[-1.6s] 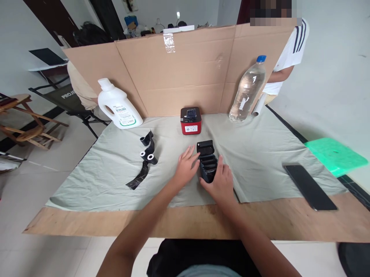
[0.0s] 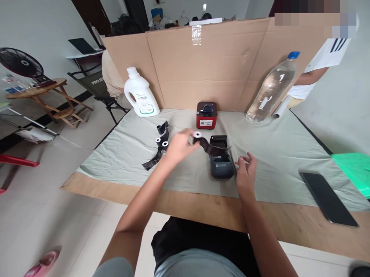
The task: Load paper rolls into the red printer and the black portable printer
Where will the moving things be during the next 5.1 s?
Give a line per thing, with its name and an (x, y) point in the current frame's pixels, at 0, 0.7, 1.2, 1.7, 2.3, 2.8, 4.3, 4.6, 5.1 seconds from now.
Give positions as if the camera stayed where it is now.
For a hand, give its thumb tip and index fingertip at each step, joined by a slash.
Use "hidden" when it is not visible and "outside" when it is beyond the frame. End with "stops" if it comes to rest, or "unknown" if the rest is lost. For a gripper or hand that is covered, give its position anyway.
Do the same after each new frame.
black paper roll with white end: (199, 139) (143, 149) stops
black paper roll with white end: (165, 145) (165, 145) (165, 145) (166, 146) (224, 150) (221, 157) hidden hidden hidden
left hand: (197, 142)/(196, 137) (146, 151)/(140, 153) (165, 146)/(162, 141) (169, 147)/(169, 143) (222, 178)/(217, 159) (217, 180)/(227, 173) (219, 190)/(226, 185) stops
right hand: (241, 157)/(246, 152) (237, 158)/(240, 153) (237, 158)/(239, 153) (232, 160)/(231, 156) (228, 155)/(224, 149) (224, 156)/(219, 151) (226, 157)/(223, 155) (223, 158)/(219, 150) (216, 163)/(220, 151)

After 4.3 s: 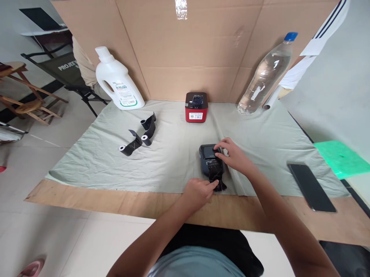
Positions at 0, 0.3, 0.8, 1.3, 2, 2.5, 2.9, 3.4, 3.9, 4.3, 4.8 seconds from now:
black portable printer: (210, 159) (211, 160) (209, 160) (221, 134) (227, 114) stops
red printer with black lid: (197, 108) (197, 108) (197, 108) (197, 108) (197, 108) (196, 106) (198, 128) (200, 155) (201, 154) stops
left hand: (210, 187)/(217, 182) (210, 187)/(218, 182) (210, 187)/(217, 182) (224, 201)/(227, 185) (211, 189)/(216, 169) (194, 109)/(191, 102) (189, 143)/(185, 129) (190, 176)/(184, 156) (191, 174)/(189, 165) (190, 175)/(188, 166) (194, 173)/(193, 155)
right hand: (216, 154)/(214, 151) (214, 154)/(210, 145) (207, 159)/(210, 147) (216, 141)/(225, 124) (220, 117)/(231, 103) (196, 116)/(204, 101) (199, 144)/(209, 123) (201, 176)/(215, 153) (203, 176)/(215, 151) (206, 176)/(215, 149) (221, 139)/(218, 122)

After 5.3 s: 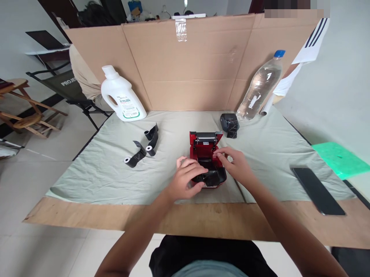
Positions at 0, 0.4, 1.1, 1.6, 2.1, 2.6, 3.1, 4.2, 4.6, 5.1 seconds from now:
red printer with black lid: (207, 162) (204, 160) (200, 165) (193, 159) (191, 159) (192, 159) (193, 170) (203, 161) (204, 161) (205, 164)
black paper roll with white end: (130, 162) (130, 162) (130, 162) (130, 162) (130, 162) (117, 155) (186, 154) (204, 161) (204, 165) (204, 165)
black paper roll with white end: (206, 162) (201, 160) (148, 152) (143, 158) (146, 157) (149, 157) stops
left hand: (204, 180)/(207, 171) (203, 187)/(208, 178) (189, 164)/(190, 156) (189, 165)/(191, 156) (191, 164)/(194, 160) (192, 163)/(191, 155) (190, 170)/(183, 153) (208, 184)/(211, 181) (209, 185)/(212, 184) (208, 186)/(214, 188)
right hand: (217, 152)/(212, 153) (205, 161)/(204, 161) (161, 156)/(157, 152) (150, 159)/(146, 156) (130, 159)/(130, 156) (124, 156)/(119, 153) (195, 159)/(191, 148) (210, 158)/(205, 157) (219, 146)/(219, 151) (219, 144)/(219, 146)

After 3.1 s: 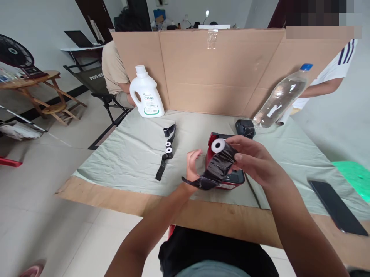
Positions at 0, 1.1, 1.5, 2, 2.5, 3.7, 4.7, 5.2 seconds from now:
red printer with black lid: (227, 165) (229, 160) (229, 160) (229, 163) (227, 163) (225, 164) (202, 122) (194, 118)
black paper roll with white end: (223, 149) (222, 162) (224, 165) (224, 165) hidden hidden hidden hidden
left hand: (211, 167)/(204, 152) (227, 183)/(230, 181) (228, 185)/(231, 184) (227, 186)/(234, 188) (221, 191)/(231, 197) (214, 161)/(209, 152) unknown
right hand: (232, 155)/(223, 145) (227, 160)/(222, 158) (240, 149)/(239, 154) (241, 147)/(240, 148) (240, 161)/(239, 161) (237, 165)/(239, 152) (205, 133)/(212, 117) (196, 126)/(202, 114)

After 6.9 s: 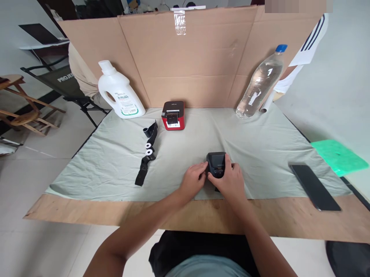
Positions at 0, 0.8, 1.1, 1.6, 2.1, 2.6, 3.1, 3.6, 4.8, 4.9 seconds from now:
right hand: (211, 172)/(227, 154) (212, 173)/(229, 156) (231, 167)/(225, 156) (224, 135)/(223, 145) (222, 163)/(216, 159) (220, 157)/(218, 161) (227, 170)/(221, 164) (225, 167)/(221, 161) (221, 163)/(219, 158) (221, 163)/(218, 158)

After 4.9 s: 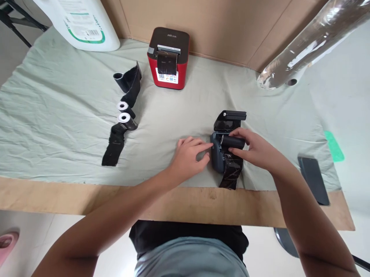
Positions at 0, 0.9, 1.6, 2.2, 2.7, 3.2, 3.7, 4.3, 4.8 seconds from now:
black paper roll with white end: (232, 142) (235, 143) (244, 143) (222, 128) (187, 104) (170, 86) (153, 97) (139, 98) (117, 99)
black paper roll with white end: (126, 109) (126, 109) (126, 109) (126, 109) (126, 109) (126, 109) (126, 109) (126, 106) (215, 58)
left hand: (207, 152)/(213, 146) (206, 153)/(214, 147) (206, 152)/(214, 147) (193, 133)/(198, 122) (170, 114)/(170, 110) (194, 146)/(194, 130) (191, 148)/(197, 133) (190, 145)/(193, 128) (190, 141)/(166, 108)
right hand: (231, 148)/(228, 140) (230, 148)/(231, 141) (235, 146)/(239, 136) (219, 131)/(212, 115) (185, 102)/(184, 105) (165, 87)/(168, 83) (149, 99)/(153, 95) (125, 106)/(117, 109) (222, 40)/(224, 46)

